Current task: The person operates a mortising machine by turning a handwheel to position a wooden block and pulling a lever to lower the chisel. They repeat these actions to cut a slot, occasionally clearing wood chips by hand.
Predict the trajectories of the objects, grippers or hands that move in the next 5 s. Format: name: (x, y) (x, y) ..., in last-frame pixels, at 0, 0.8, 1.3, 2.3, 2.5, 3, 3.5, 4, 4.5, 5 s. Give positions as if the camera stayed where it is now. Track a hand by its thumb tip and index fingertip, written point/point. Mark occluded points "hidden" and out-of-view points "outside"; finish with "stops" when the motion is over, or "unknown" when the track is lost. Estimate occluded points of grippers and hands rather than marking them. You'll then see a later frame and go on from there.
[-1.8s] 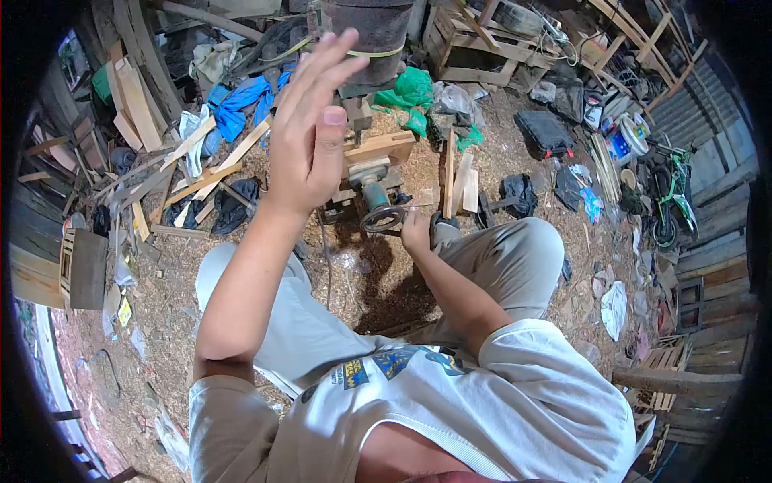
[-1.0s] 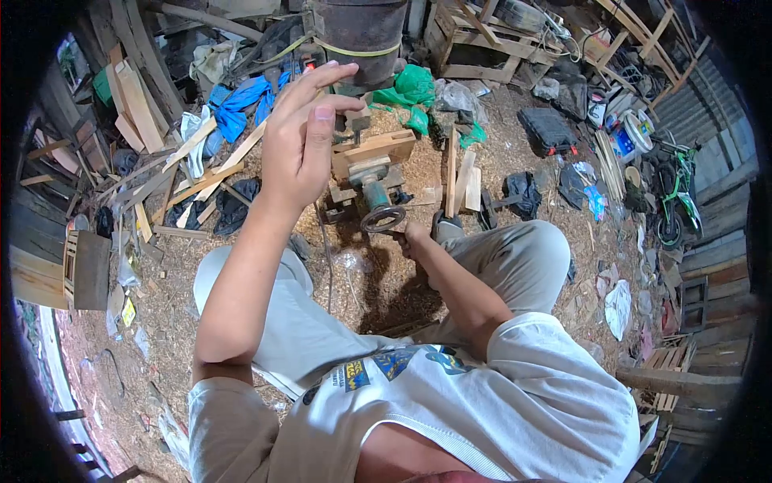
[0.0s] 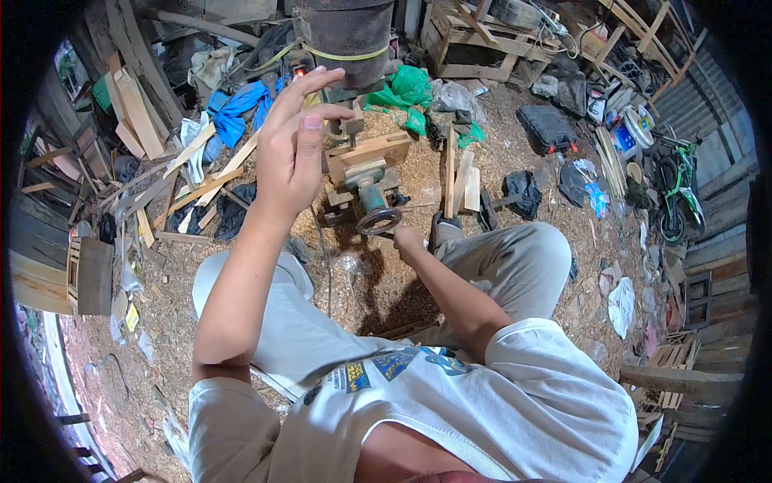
green lever with black grip: hidden hidden hidden (394, 19) outside outside outside outside (491, 28) (448, 65)
left hand: (315, 116)/(345, 115) (316, 114)/(348, 114) (315, 115)/(345, 114) (339, 93)/(346, 71) (349, 89)/(358, 62) (373, 90)/(379, 72) (388, 87)/(390, 62) (400, 83)/(400, 55) unknown
right hand: (393, 234)/(391, 241) (393, 229)/(391, 240) (394, 229)/(391, 239) (399, 7)/(388, 19) outside outside outside outside (514, 14)/(470, 31) (522, 106)/(475, 111)

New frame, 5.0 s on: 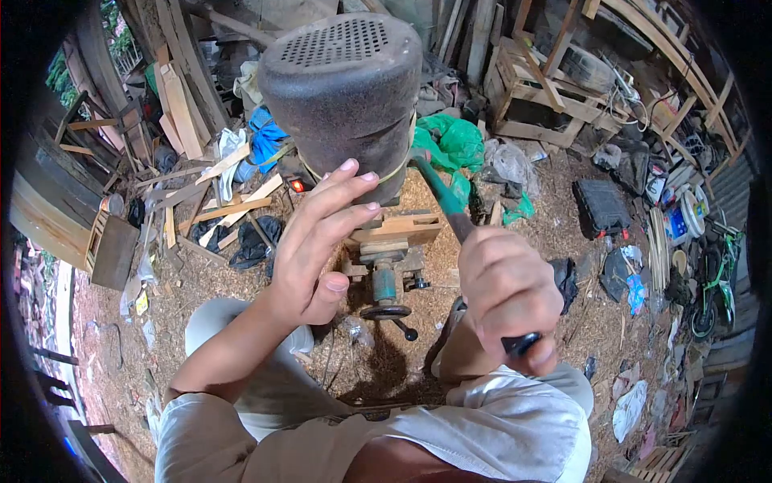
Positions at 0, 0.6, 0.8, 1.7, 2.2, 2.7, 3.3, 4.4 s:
green lever with black grip: (464, 229) (402, 360) outside (345, 295) (368, 293) hidden (455, 110) hidden
left hand: (345, 280)/(372, 201) (308, 314)/(341, 238) (243, 346)/(297, 253) (150, 356)/(223, 307) (183, 329)/(254, 296) (228, 395)/(309, 321) (218, 403)/(325, 298) (163, 340)/(253, 287)
right hand: (551, 356)/(482, 325) (529, 372)/(478, 359) (490, 324)/(470, 357) (387, 355)/(380, 338) (383, 350)/(375, 324) (392, 373)/(392, 366) (418, 149)/(458, 96) (420, 252)/(434, 252)

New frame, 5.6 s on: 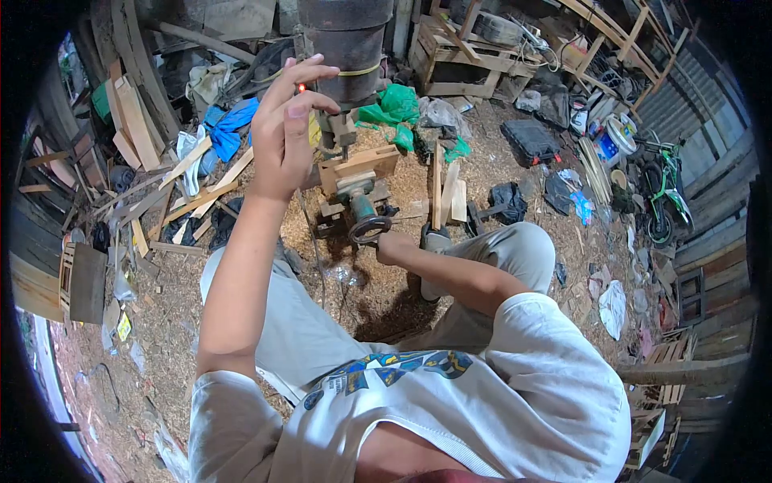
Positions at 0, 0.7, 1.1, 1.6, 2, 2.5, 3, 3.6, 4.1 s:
green lever with black grip: hidden hidden hidden outside outside outside outside outside (459, 87)
left hand: (298, 99)/(333, 108) (300, 101)/(326, 110) (325, 105)/(327, 111) (343, 99)/(349, 94) (353, 97)/(355, 93) (349, 95)/(351, 96) (367, 108)/(368, 106) (376, 107)/(379, 94) (362, 126)/(363, 109)
right hand: (384, 253)/(389, 251) (376, 255)/(385, 253) (392, 265)/(406, 262) (402, 101)/(402, 105) outside outside outside outside (479, 36)/(456, 51)

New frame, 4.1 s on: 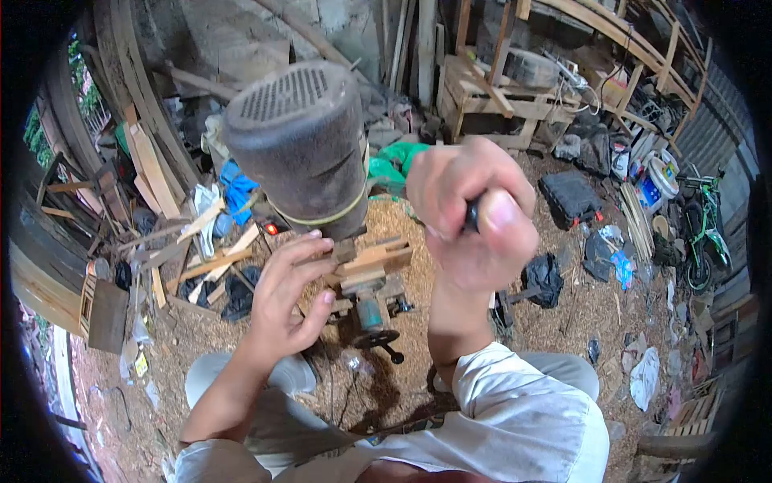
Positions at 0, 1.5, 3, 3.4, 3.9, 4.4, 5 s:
green lever with black grip: (473, 215) (364, 279) (379, 302) (386, 319) hidden (386, 200) (350, 145)
left hand: (326, 291)/(327, 267) (320, 377)/(324, 363) (308, 393)/(317, 367) (326, 382)/(324, 356) (355, 391)/(352, 362) (359, 392)/(361, 361) unknown
right hand: (495, 195)/(448, 210) (335, 309)/(406, 358) (377, 370)/(365, 333) (382, 391)/(380, 368) (521, 237)/(378, 264) (377, 212)/(395, 158) (385, 137)/(372, 117)

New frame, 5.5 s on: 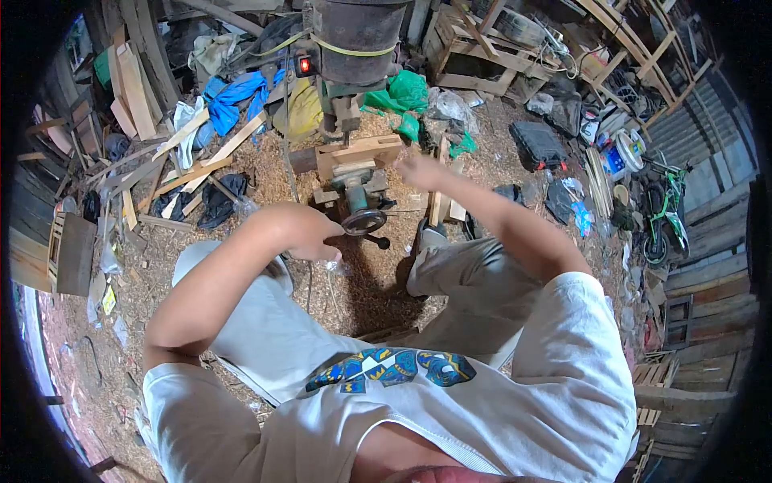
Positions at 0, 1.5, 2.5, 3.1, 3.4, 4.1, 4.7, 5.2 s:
left hand: (338, 261)/(338, 233) (321, 260)/(321, 231) (326, 242)/(328, 212) (344, 199)/(355, 166) (356, 190)/(371, 160) (353, 187)/(355, 170) (365, 198)/(372, 186) (376, 179)/(367, 170)
right hand: (393, 165)/(405, 171) (364, 246)/(377, 244) (357, 248)/(370, 247) (381, 232)/(392, 227) (407, 120)/(415, 128) outside outside outside

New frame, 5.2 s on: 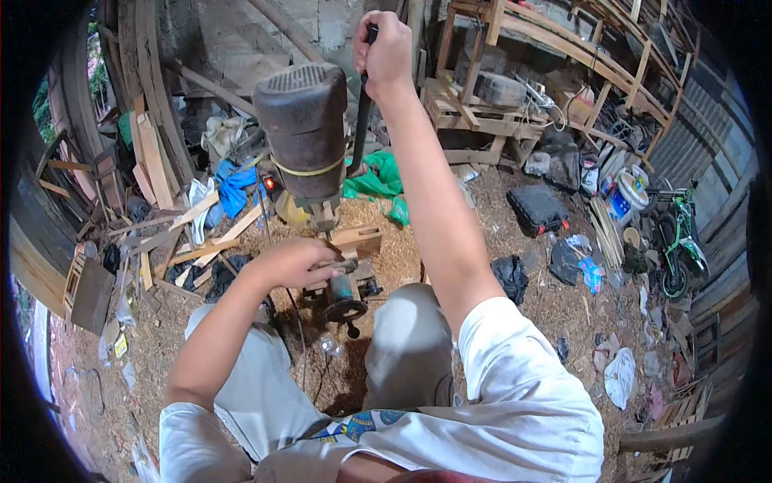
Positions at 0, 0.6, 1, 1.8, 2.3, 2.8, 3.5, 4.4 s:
green lever with black grip: (365, 91) (403, 170) (378, 214) (353, 212) (368, 251) (367, 253) (362, 192) (349, 100)
left hand: (333, 275)/(328, 266) (327, 215)/(330, 214) (281, 244)/(274, 252) (200, 280)/(215, 286) (231, 335)/(229, 310) (260, 320)/(259, 308) (263, 246)/(281, 260) (231, 232)/(270, 242)
right hand: (376, 15)/(359, 35) (410, 158)/(393, 175) (427, 255)/(406, 266) (332, 287)/(330, 280) (347, 340)/(333, 298) (348, 337)/(336, 300) (434, 100)/(347, 132) (364, 104)/(351, 102)

